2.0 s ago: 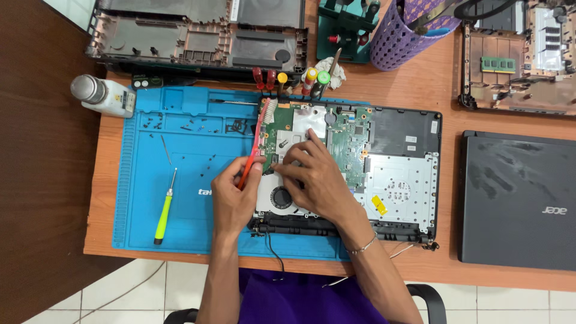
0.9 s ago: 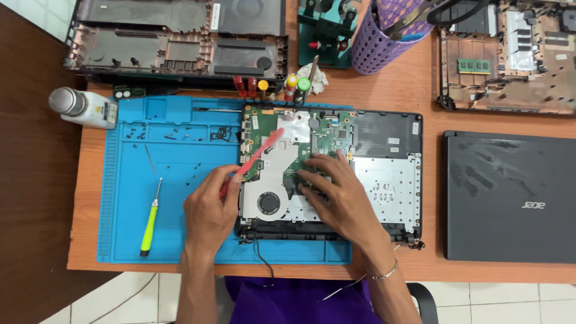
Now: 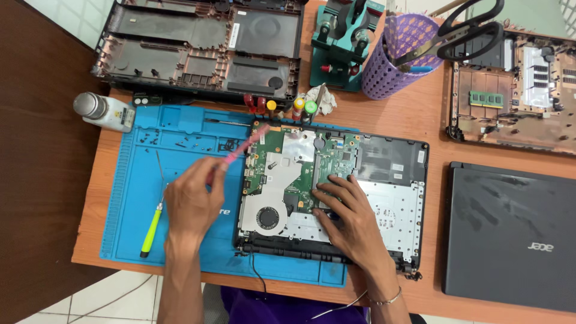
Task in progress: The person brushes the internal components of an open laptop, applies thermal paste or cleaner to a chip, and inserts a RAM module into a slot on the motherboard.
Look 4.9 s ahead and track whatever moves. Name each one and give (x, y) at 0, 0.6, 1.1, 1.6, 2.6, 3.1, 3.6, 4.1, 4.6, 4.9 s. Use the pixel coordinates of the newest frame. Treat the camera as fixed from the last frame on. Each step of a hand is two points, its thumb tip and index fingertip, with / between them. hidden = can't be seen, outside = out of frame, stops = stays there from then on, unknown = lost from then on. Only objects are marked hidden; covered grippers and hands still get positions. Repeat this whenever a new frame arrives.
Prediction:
pink toothbrush: (236, 154) (230, 152) (227, 164) (235, 168) (223, 217) (218, 221) (224, 211) (234, 190) (238, 171) (235, 155)
left hand: (223, 165)/(222, 164) (217, 167)/(215, 168) (219, 177)/(218, 183) (226, 184)/(226, 191) (211, 229)/(211, 233) (208, 236)/(206, 238) (215, 227)/(214, 225) (224, 204)/(222, 205) (227, 186)/(226, 185) (225, 169)/(223, 171)

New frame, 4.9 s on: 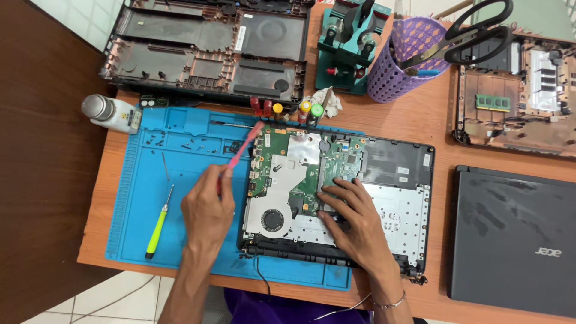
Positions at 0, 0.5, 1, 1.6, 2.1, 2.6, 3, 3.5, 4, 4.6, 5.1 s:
pink toothbrush: (238, 157) (262, 155) (287, 161) (301, 168) (307, 163) (324, 166) (332, 161) (333, 163) (353, 166) (349, 188) (376, 213)
left hand: (228, 171)/(226, 173) (253, 169)/(250, 174) (279, 175)/(274, 177) (291, 182)/(287, 184) (298, 179)/(294, 182) (320, 178)/(312, 182) (327, 168)/(319, 174) (330, 174)/(320, 176) (349, 176)/(339, 178) (343, 211)/(335, 208) (370, 236)/(363, 233)
right hand: (320, 214)/(319, 194) (322, 215)/(320, 194) (332, 223)/(330, 197) (352, 224)/(353, 201) (355, 222)/(355, 203) (359, 222)/(357, 203) (359, 223)/(356, 204) (360, 223)/(357, 204) (365, 226)/(363, 206) (420, 228)/(433, 204) (423, 231)/(444, 204)

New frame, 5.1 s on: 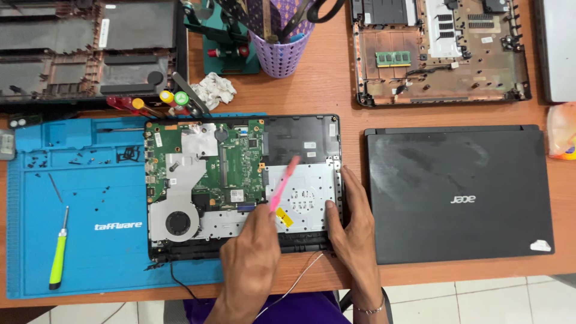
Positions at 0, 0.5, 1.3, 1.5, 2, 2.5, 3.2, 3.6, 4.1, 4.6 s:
pink toothbrush: (278, 193) (273, 185) (317, 182) (312, 179) (302, 170) (304, 151) (322, 145) (324, 146) (324, 154) (312, 178)
left hand: (273, 218)/(268, 216) (267, 211)/(261, 207) (312, 205)/(304, 206) (302, 200)/(299, 199) (297, 195)/(292, 191) (301, 171)/(294, 171) (317, 157)/(311, 162) (313, 162)/(312, 157) (307, 175)/(312, 160) (301, 196)/(295, 198)
right hand: (329, 201)/(344, 170) (332, 202)/(349, 169) (338, 204)/(362, 166) stops

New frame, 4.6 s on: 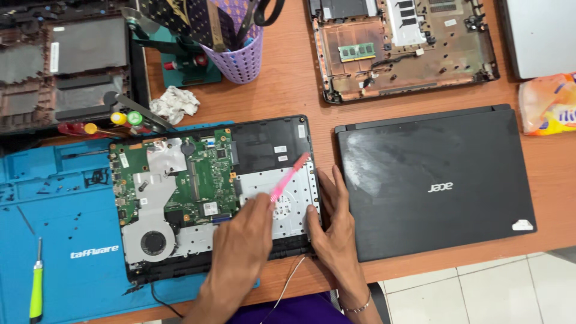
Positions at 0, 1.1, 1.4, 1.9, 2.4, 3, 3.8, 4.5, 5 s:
pink toothbrush: (281, 185) (243, 199) (232, 193) (241, 166) (243, 165) (294, 167) (269, 203) (235, 207) (272, 205)
left hand: (271, 206)/(266, 208) (237, 223)/(232, 227) (229, 217)/(222, 219) (242, 182)/(235, 187) (245, 188)/(235, 190) (288, 197)/(281, 181) (268, 230)/(259, 221) (238, 235)/(229, 236) (269, 232)/(262, 231)

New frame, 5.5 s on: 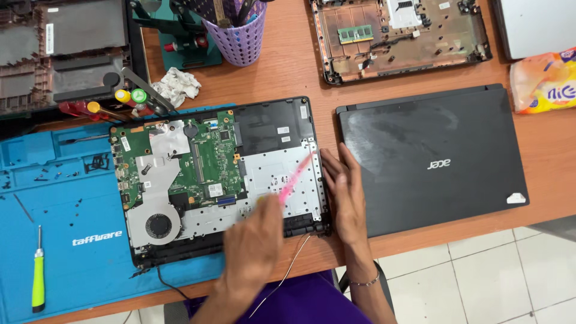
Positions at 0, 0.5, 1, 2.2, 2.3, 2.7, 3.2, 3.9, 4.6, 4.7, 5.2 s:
pink toothbrush: (289, 186) (286, 188) (294, 229) (264, 248) (267, 246) (263, 250) (272, 249) (261, 244) (239, 257) (237, 253) (242, 241)
left hand: (278, 207)/(272, 213) (268, 205)/(268, 200) (265, 245)/(268, 237) (241, 268)/(243, 253) (248, 269)/(245, 258) (244, 270)/(239, 264) (255, 269)/(252, 258) (240, 262)/(239, 249) (217, 271)/(216, 265) (211, 272)/(212, 262) (217, 258)/(218, 247)
right hand: (342, 172)/(342, 143) (372, 177)/(344, 143) (370, 176)/(344, 142) (361, 175)/(341, 143) (361, 175)/(341, 143) (360, 174)/(340, 142) (357, 175)/(340, 143) stops

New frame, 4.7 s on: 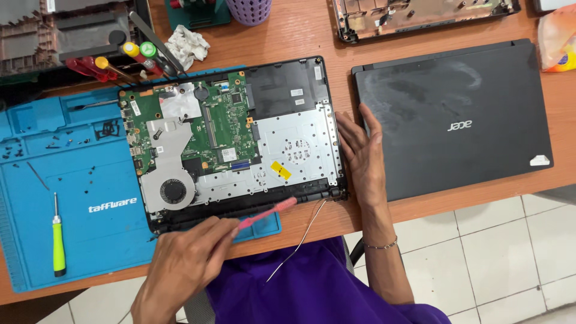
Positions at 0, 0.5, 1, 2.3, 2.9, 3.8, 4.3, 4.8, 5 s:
pink toothbrush: (256, 218) (261, 206) (262, 202) (259, 220) (249, 205) (230, 183) (234, 170) (226, 158) (238, 179)
left hand: (231, 236)/(232, 226) (237, 222)/(237, 211) (240, 214)/(238, 209) (235, 230)/(235, 226) (227, 216)/(227, 209) (211, 200)/(209, 196) (214, 188)/(213, 181) (207, 177)/(204, 173) (215, 196)/(213, 191)
right hand: (380, 134)/(362, 105) (378, 134)/(364, 105) (378, 136)/(364, 106) (377, 135)/(362, 106) (374, 135)/(362, 105) (315, 156)/(343, 110) (302, 159)/(326, 109) stops

